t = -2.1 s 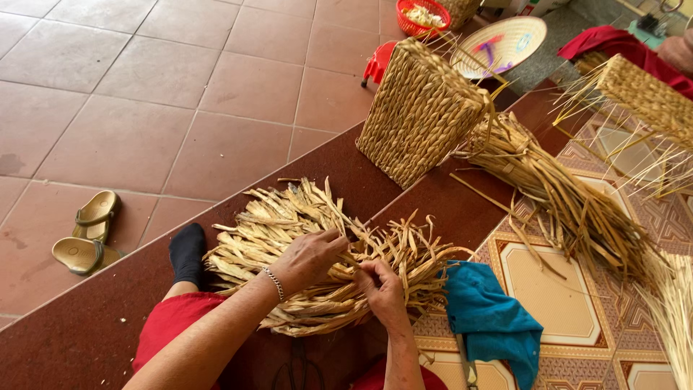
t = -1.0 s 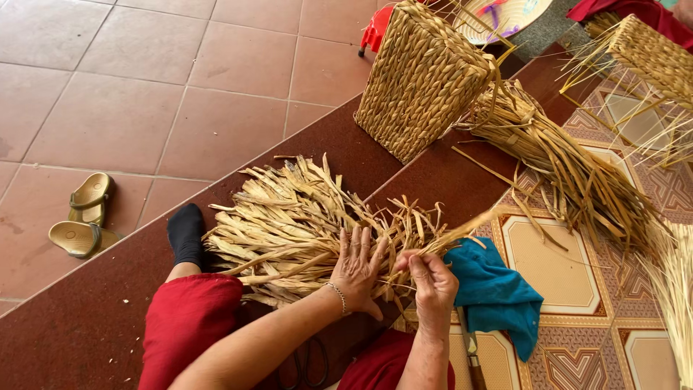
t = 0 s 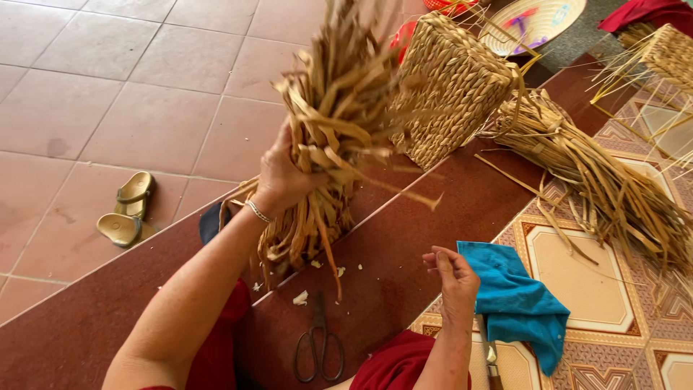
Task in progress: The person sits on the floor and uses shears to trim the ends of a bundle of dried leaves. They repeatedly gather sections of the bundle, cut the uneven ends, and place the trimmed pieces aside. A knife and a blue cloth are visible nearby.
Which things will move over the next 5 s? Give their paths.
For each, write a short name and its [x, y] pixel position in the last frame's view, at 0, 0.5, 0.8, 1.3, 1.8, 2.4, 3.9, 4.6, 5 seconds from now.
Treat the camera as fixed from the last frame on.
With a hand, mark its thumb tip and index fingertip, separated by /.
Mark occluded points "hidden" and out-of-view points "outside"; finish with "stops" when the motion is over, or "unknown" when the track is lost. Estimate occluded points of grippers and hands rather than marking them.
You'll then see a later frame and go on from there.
tied bundle of dried leaves: [323, 146] [406, 125] [395, 143] [325, 218] stops
dark metal shears: [318, 341] [318, 341] [318, 341] [318, 341] [300, 325] [310, 350] [392, 283] [360, 296] [360, 299]
left hand: [334, 173]/[301, 113] [425, 80]/[393, 43] [332, 124]/[327, 106] [259, 196]/[257, 194] [265, 223]/[249, 212] [319, 262]/[325, 250] [363, 273]/[362, 272] [355, 265]/[355, 267] [354, 263]/[356, 268]
right hand: [440, 253]/[435, 249] [475, 265]/[471, 265] [504, 296]/[506, 290] [390, 304]/[389, 301] [309, 338]/[318, 326] [311, 354]/[323, 333] [381, 278]/[385, 264] [364, 287]/[355, 272] [364, 290]/[350, 286]

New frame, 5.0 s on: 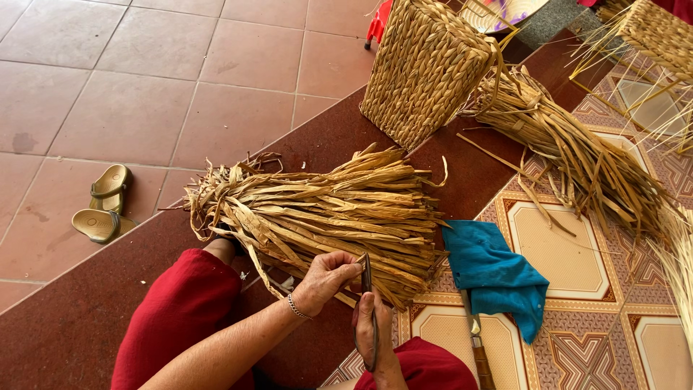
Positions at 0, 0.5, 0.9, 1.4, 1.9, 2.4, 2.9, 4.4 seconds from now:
dark metal shears: [368, 305] [388, 302] [449, 302] [429, 297] [412, 301] [417, 302] [420, 302] [390, 303]
left hand: [358, 265]/[360, 269] [362, 272]/[360, 275] [401, 243]/[399, 240] [403, 244]/[399, 247] [374, 284]/[373, 278] [382, 287]/[386, 278] [381, 292]/[381, 291] [378, 273]/[376, 280]
right hand: [369, 292]/[353, 288] [402, 288]/[376, 284] [482, 299]/[447, 276] [445, 282]/[423, 269] [388, 288]/[404, 272] [390, 292]/[406, 274] [392, 294]/[407, 274] [391, 291]/[377, 282]

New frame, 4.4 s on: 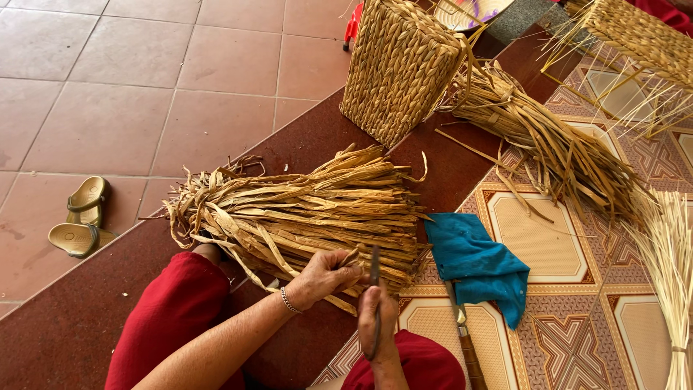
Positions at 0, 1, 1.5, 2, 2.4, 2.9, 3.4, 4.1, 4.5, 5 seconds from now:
dark metal shears: [375, 298] [386, 292] [366, 300] [366, 297] [398, 292] [429, 292] [391, 288] [412, 287] [404, 290] [380, 295]
left hand: [361, 268]/[359, 276] [371, 247]/[366, 251] [360, 259]/[358, 258] [359, 259]/[358, 261] [360, 263]/[358, 261] [386, 244]/[383, 236] [387, 250]/[380, 255] [367, 206]/[364, 209] [380, 221]/[374, 220] [377, 254]/[366, 261]
right hand: [375, 285]/[362, 278] [384, 272]/[375, 263] [361, 281]/[362, 268] [363, 283]/[358, 274] [408, 278]/[384, 274] [456, 282]/[420, 269] [390, 270]/[383, 263] [432, 273]/[402, 269] [414, 270]/[391, 268] [379, 273]/[376, 262]

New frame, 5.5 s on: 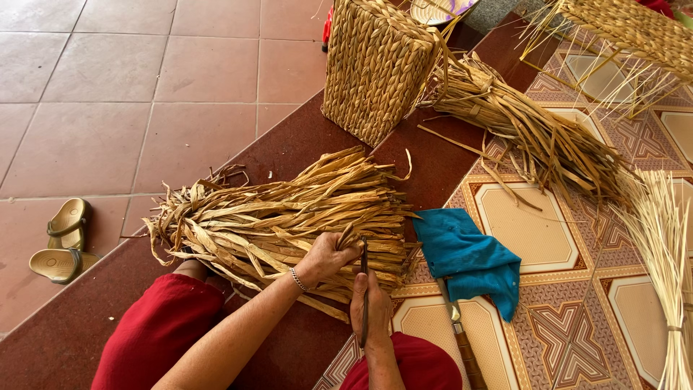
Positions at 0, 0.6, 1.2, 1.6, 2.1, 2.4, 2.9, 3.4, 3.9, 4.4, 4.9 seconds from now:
dark metal shears: [365, 290] [392, 278] [381, 279] [374, 284] [367, 285] [365, 287] [412, 286] [415, 285] [390, 281] [372, 288] [367, 287]
left hand: [360, 246]/[352, 260] [369, 213]/[364, 206] [363, 246]/[357, 249] [368, 246]/[355, 251] [362, 242]/[355, 252] [361, 244]/[356, 248] [346, 216]/[344, 226] [369, 246]/[367, 242] [369, 246]/[356, 249] [373, 246]/[362, 252] [365, 247]/[361, 255]
right hand: [362, 274]/[357, 276] [410, 257]/[382, 261] [384, 259]/[371, 253] [371, 262]/[367, 260] [367, 266]/[358, 262] [368, 270]/[357, 266] [440, 272]/[402, 263] [442, 272]/[408, 262] [392, 261]/[384, 253] [370, 268]/[370, 268] [369, 271]/[358, 272]

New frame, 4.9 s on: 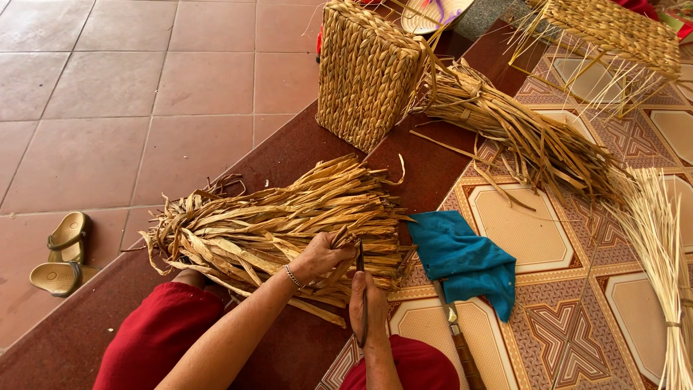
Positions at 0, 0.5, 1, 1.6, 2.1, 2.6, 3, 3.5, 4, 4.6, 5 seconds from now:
dark metal shears: [361, 290] [369, 285] [351, 265] [346, 255] [346, 272] [346, 290] [346, 290] [346, 290] [346, 290] [346, 290] [356, 285]
handful of dried leaf strands: hidden [270, 248] [306, 277] [317, 269] [362, 260] [517, 224] [520, 188] [434, 233] [382, 253] [364, 257] [362, 259]
left hand: [357, 251]/[353, 259] [335, 233]/[339, 239] [401, 337]/[394, 314] [384, 293]/[393, 262] [241, 238]/[230, 229] [242, 224]/[218, 205] [436, 287]/[435, 197] [298, 298]/[303, 307] [291, 281]/[288, 295] [279, 291]/[291, 274] [266, 302]/[273, 292]
right hand: [361, 274]/[351, 276] [358, 267]/[371, 265] [350, 274]/[366, 253] [366, 247]/[378, 241] [428, 224]/[430, 228] [646, 231]/[613, 243] [587, 159]/[536, 178] [600, 186]/[578, 190] [482, 222]/[466, 234] [351, 292]/[364, 279] [365, 293]/[375, 277]

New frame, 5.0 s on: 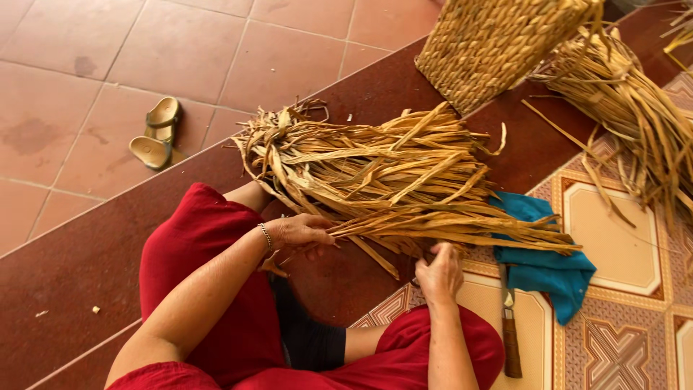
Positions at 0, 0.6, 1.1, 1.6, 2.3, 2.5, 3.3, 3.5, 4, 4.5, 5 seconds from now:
dark metal shears: [429, 252] [399, 299] [341, 279] [339, 279] [361, 283] [358, 287] [348, 283] [347, 283] [341, 280] [315, 284] [333, 279]
left hand: [327, 239]/[332, 231] [326, 226]/[324, 225] [329, 234]/[330, 228] [332, 243]/[330, 242] [333, 257]/[331, 251] [332, 254]/[328, 252] [327, 254]/[329, 253] [313, 246]/[319, 241] [301, 240]/[298, 236] [302, 259]/[303, 256] [285, 237]/[288, 232]
right hand: [421, 261]/[437, 248] [389, 303]/[396, 279] [352, 275]/[336, 264] [340, 275]/[333, 267] [376, 273]/[356, 274] [367, 275]/[352, 278] [354, 273]/[343, 275] [357, 271]/[344, 275] [357, 269]/[340, 270] [328, 274]/[318, 271] [356, 264]/[334, 265]

